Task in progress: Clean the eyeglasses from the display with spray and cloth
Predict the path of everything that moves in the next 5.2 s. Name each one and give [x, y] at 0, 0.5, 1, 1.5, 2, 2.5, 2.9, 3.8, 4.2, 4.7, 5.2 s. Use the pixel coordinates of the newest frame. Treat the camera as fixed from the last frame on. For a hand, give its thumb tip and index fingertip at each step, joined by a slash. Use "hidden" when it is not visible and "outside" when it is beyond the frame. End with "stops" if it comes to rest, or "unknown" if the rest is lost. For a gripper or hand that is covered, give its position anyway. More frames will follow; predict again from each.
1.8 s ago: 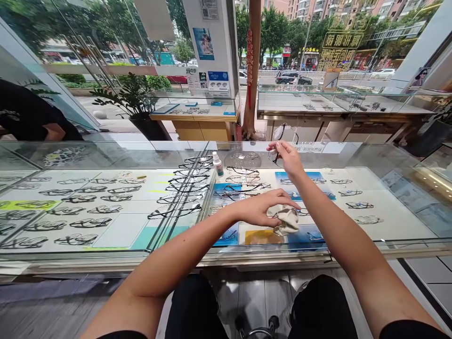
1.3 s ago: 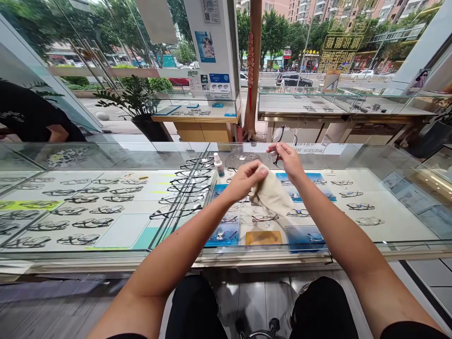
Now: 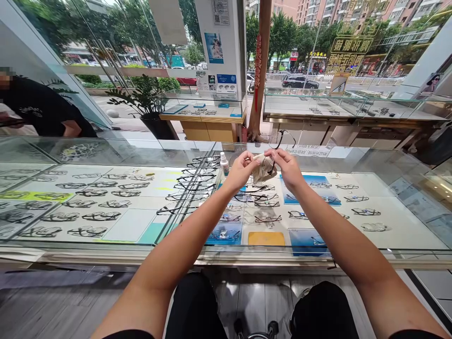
black-framed eyeglasses: [275, 155] [274, 153] [273, 155] [274, 155] [273, 152] [272, 153] [268, 154] [268, 155] [267, 155] [269, 158] [265, 164]
beige cleaning cloth: [263, 169] [265, 170] [264, 170] [268, 171] [261, 165] [260, 166] [258, 167] [261, 167] [258, 171] [254, 159] [253, 162]
left hand: [266, 160]/[252, 163] [268, 161]/[261, 168] [272, 166]/[263, 177] [270, 164]/[267, 173] [271, 165]/[270, 165] [272, 167]/[271, 163] [268, 161]/[269, 160] [273, 168]/[271, 161] [266, 159]/[267, 169] [249, 146]/[257, 157] [254, 149]/[253, 161]
right hand: [271, 150]/[266, 159] [269, 152]/[263, 161] [268, 154]/[263, 162] [272, 152]/[267, 160] [272, 154]/[267, 155] [269, 157]/[266, 158] [266, 158]/[263, 159] [267, 156]/[265, 159] [268, 156]/[265, 159] [266, 158]/[267, 163] [263, 165]/[264, 170]

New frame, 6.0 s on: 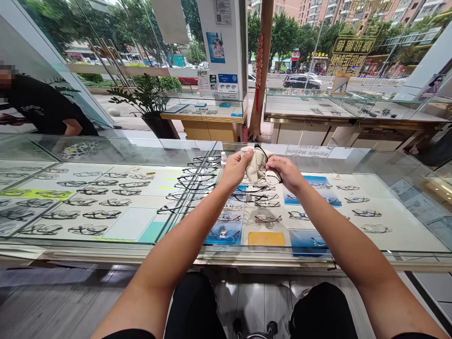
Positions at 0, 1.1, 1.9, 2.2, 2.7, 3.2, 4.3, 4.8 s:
left hand: [254, 148]/[255, 162] [264, 159]/[261, 156] [254, 148]/[255, 163] [256, 150]/[255, 160] [262, 159]/[258, 156] [266, 162]/[260, 158] [254, 149]/[257, 161] [264, 165]/[262, 155]
right hand: [266, 163]/[268, 169] [264, 163]/[264, 167] [260, 168]/[260, 176] [260, 168]/[260, 176] [262, 166]/[263, 173] [259, 168]/[259, 173] [260, 168]/[262, 174] [264, 166]/[265, 172]

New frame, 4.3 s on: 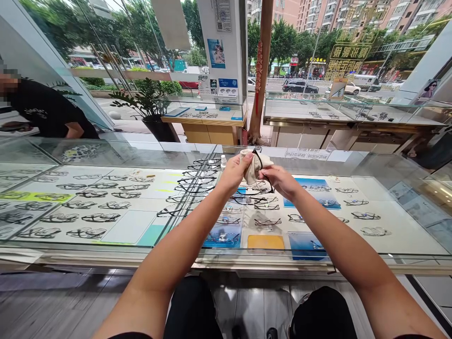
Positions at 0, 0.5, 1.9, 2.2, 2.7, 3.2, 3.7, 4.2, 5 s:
black-framed eyeglasses: [263, 169] [265, 169] [261, 176] [267, 170] [261, 174] [275, 160] [282, 154] [294, 150] [266, 160]
beige cleaning cloth: [255, 165] [255, 163] [254, 169] [257, 167] [255, 168] [253, 161] [257, 160] [284, 218] [284, 228]
left hand: [254, 153]/[257, 164] [263, 168]/[262, 158] [259, 158]/[258, 165] [261, 165]/[261, 165] [257, 155]/[257, 166] [245, 146]/[253, 154] [253, 152]/[257, 153] [292, 213]/[285, 201] [265, 167]/[255, 140]
right hand: [259, 171]/[262, 177] [263, 169]/[264, 175] [258, 175]/[259, 184] [267, 171]/[268, 178] [259, 174]/[261, 183] [276, 157]/[276, 164] [283, 149]/[281, 154] [293, 144]/[288, 151] [271, 158]/[274, 170]

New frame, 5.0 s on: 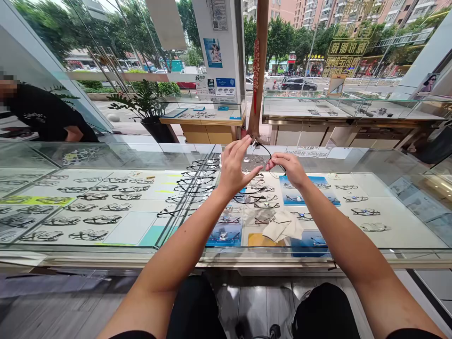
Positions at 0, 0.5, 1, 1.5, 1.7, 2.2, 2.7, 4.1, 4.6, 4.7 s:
black-framed eyeglasses: [264, 158] [259, 159] [257, 148] [257, 148] [258, 147] [259, 147] [260, 147] [257, 147] stops
left hand: [263, 166]/[253, 139] [265, 169]/[257, 147] [252, 155]/[234, 138] [252, 154]/[235, 138] [250, 153]/[237, 137] [250, 154]/[237, 137] [252, 154]/[239, 140] [253, 156]/[234, 139] [251, 154]/[233, 138] [250, 153]/[233, 138]
right hand: [269, 157]/[273, 168] [267, 161]/[270, 171] [267, 159]/[278, 141] [269, 155]/[275, 143] [271, 154]/[277, 142] [272, 154]/[279, 140] [272, 155]/[280, 139] [283, 145]/[278, 142] stops

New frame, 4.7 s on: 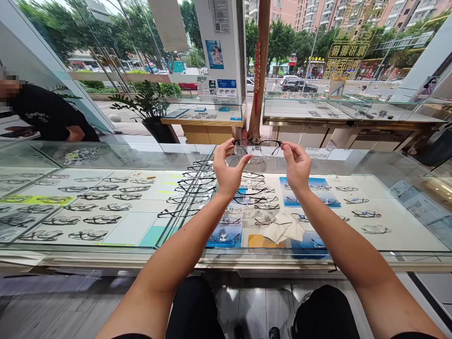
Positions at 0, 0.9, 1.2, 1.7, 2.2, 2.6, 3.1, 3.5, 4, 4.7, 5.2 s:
black-framed eyeglasses: [257, 148] [258, 150] [258, 149] [257, 151] [257, 150] [257, 150] [258, 151] [257, 152] [257, 152] [264, 163] [265, 165]
left hand: [252, 154]/[235, 139] [255, 157]/[237, 140] [254, 157]/[236, 139] [254, 157]/[237, 141] [253, 157]/[238, 140] [254, 157]/[237, 140] [254, 157]/[238, 140] [255, 157]/[239, 142] [255, 157]/[239, 141] [262, 167]/[256, 146] [263, 167]/[257, 145]
right hand: [285, 146]/[280, 144] [284, 146]/[280, 149] [284, 146]/[281, 147] [283, 145]/[278, 146] [281, 146]/[278, 147] [282, 146]/[279, 147] [282, 146]/[279, 147] [282, 145]/[279, 146] [279, 149]/[276, 150] [266, 160]/[265, 165] [266, 162]/[265, 168]

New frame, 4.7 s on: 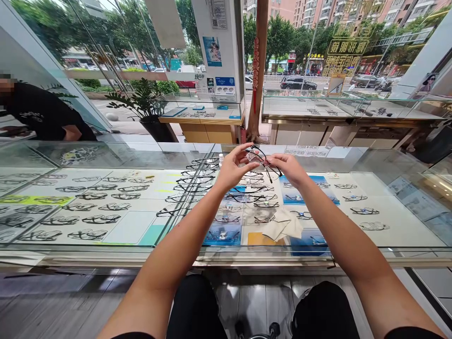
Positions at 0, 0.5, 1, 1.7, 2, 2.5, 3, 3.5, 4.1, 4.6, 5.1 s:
black-framed eyeglasses: [262, 161] [264, 163] [256, 155] [251, 152] [254, 157] [262, 168] [256, 165] [251, 171] [251, 171] [251, 171] hidden
thin metal-framed eyeglasses: hidden hidden hidden hidden hidden [253, 160] [253, 160] [253, 160] [254, 158] [260, 157] [269, 155]
left hand: [260, 165]/[255, 144] [261, 166]/[256, 144] [266, 163]/[263, 169] [247, 159]/[248, 163] [248, 161]/[249, 164] [256, 168]/[256, 170] [253, 162]/[257, 161] [249, 165]/[249, 162] [250, 162]/[249, 162] unknown
right hand: [264, 158]/[264, 163] [264, 160]/[264, 167] [263, 160]/[261, 166] [274, 155]/[280, 167] [270, 166]/[280, 175] [275, 167]/[284, 174] [282, 162]/[289, 169] [279, 163]/[286, 170] [276, 163]/[283, 170] [274, 156]/[278, 162] [267, 157]/[270, 162]

